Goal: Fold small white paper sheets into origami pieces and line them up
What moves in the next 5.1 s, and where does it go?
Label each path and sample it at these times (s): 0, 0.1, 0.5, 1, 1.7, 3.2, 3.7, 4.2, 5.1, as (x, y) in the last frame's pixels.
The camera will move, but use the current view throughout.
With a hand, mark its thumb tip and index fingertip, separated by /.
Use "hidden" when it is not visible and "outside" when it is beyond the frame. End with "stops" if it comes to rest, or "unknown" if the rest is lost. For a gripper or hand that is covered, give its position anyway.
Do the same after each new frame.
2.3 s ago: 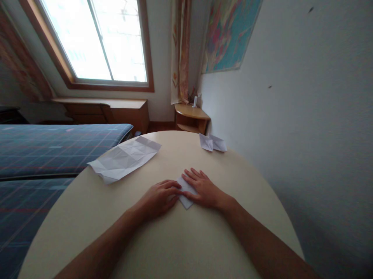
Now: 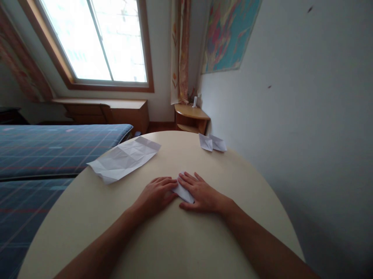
small white origami paper: (184, 190) (184, 189) (183, 183) (183, 188) (181, 188) (182, 189) (178, 190) (181, 190) (178, 181)
left hand: (175, 194)/(180, 185) (175, 193)/(179, 186) (173, 188)/(177, 185) (171, 185)/(175, 186) (170, 184)/(169, 187) (170, 186)/(174, 182) (167, 181)/(169, 179) (170, 183)/(170, 185) (168, 178)/(169, 182)
right hand: (180, 208)/(176, 179) (180, 208)/(176, 180) (183, 195)/(173, 183) (186, 190)/(180, 189) (187, 180)/(183, 175) (186, 185)/(180, 177) (185, 183)/(180, 175) (188, 179)/(183, 174) (187, 176)/(185, 165)

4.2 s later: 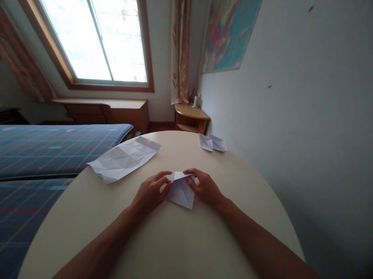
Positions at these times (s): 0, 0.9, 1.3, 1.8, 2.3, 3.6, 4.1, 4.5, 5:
small white origami paper: (181, 190) (178, 181) (180, 178) (178, 179) (179, 183) (176, 182) (174, 186) (172, 182) (172, 182)
left hand: (170, 183)/(170, 185) (168, 178)/(168, 182) (169, 179)/(165, 184) (169, 182)/(172, 182) (167, 191)/(172, 187) (170, 190)/(176, 184) (173, 193)/(178, 182) (170, 187)/(171, 178) (169, 187)/(171, 178)
right hand: (188, 179)/(183, 174) (187, 176)/(185, 165) (182, 185)/(191, 156) (190, 182)/(180, 177) (188, 189)/(179, 189) (185, 188)/(179, 178) (183, 191)/(175, 185) (183, 189)/(179, 178) (179, 199)/(174, 183)

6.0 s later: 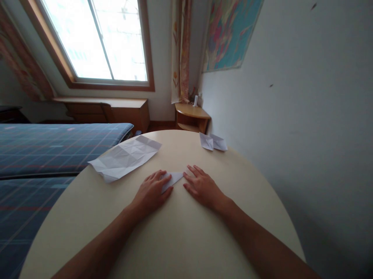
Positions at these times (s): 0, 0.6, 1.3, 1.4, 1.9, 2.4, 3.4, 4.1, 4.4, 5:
left hand: (170, 187)/(172, 177) (170, 187)/(173, 178) (173, 193)/(179, 181) (172, 193)/(178, 181) (170, 187)/(177, 179) (170, 183)/(175, 179) (169, 184)/(174, 179) (170, 185)/(175, 182) stops
right hand: (185, 185)/(183, 174) (180, 192)/(174, 182) (183, 187)/(179, 177) (185, 185)/(181, 176) (185, 182)/(183, 177) (185, 178)/(183, 174) (184, 180)/(180, 179) (181, 194)/(179, 194) (180, 194)/(178, 194) (180, 193)/(173, 185)

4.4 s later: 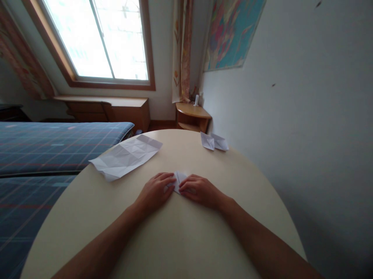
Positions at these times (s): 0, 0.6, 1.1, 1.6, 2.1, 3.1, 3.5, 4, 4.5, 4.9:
small white origami paper: (179, 182) (178, 183) (178, 183) (178, 183) (179, 181) (179, 181) (178, 179) (175, 175) (180, 182) (181, 183)
left hand: (173, 186)/(177, 180) (174, 189)/(178, 182) (175, 189)/(177, 181) (175, 190)/(177, 181) (175, 188)/(177, 179) (177, 182)/(173, 187) (174, 181)/(174, 182) (172, 174)/(171, 175) (178, 181)/(177, 182) (179, 181)/(179, 183)
right hand: (182, 194)/(179, 194) (181, 193)/(174, 184) (180, 187)/(176, 173) (181, 194)/(177, 176) (177, 187)/(180, 171) (180, 180)/(182, 182) (181, 181)/(180, 179) (184, 175)/(183, 178) (179, 182)/(182, 183) (181, 178)/(182, 179)

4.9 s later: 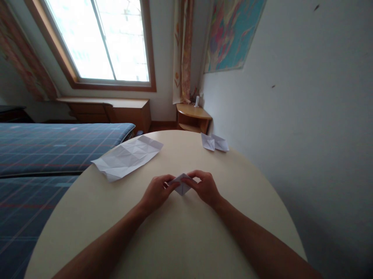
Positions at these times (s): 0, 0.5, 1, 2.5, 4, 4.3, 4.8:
small white origami paper: (182, 184) (181, 178) (180, 175) (182, 173) (189, 181) (191, 181) (185, 176)
left hand: (180, 182)/(180, 184) (177, 183)/(179, 182) (178, 183)/(180, 183) (168, 173)/(169, 174) (167, 179)/(176, 167) (181, 196)/(191, 185) (173, 186)/(181, 184)
right hand: (182, 179)/(183, 179) (183, 183)/(181, 182) (182, 184)/(179, 183) (195, 169)/(193, 168) (203, 165)/(203, 159) stops

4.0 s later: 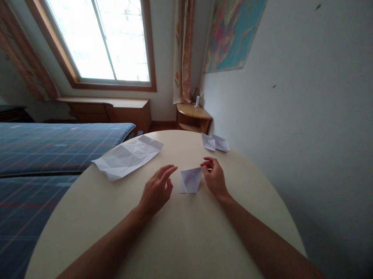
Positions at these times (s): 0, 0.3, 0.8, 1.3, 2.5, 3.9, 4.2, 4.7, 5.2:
small white origami paper: (190, 181) (191, 181) (185, 175) (181, 173) (180, 174) stops
left hand: (168, 179)/(176, 167) (181, 196)/(191, 184) (174, 185)/(181, 184) (174, 183)/(178, 185) (174, 183)/(177, 185) (174, 180)/(175, 182) (173, 180)/(173, 182) (174, 180)/(176, 171) (176, 183)/(177, 182)
right hand: (203, 165)/(204, 159) (202, 165)/(202, 159) (203, 165)/(202, 160) (193, 178)/(184, 178) (185, 183)/(184, 185) (188, 180)/(182, 179) (187, 178)/(181, 176) (186, 182)/(180, 170) (185, 184)/(179, 168)

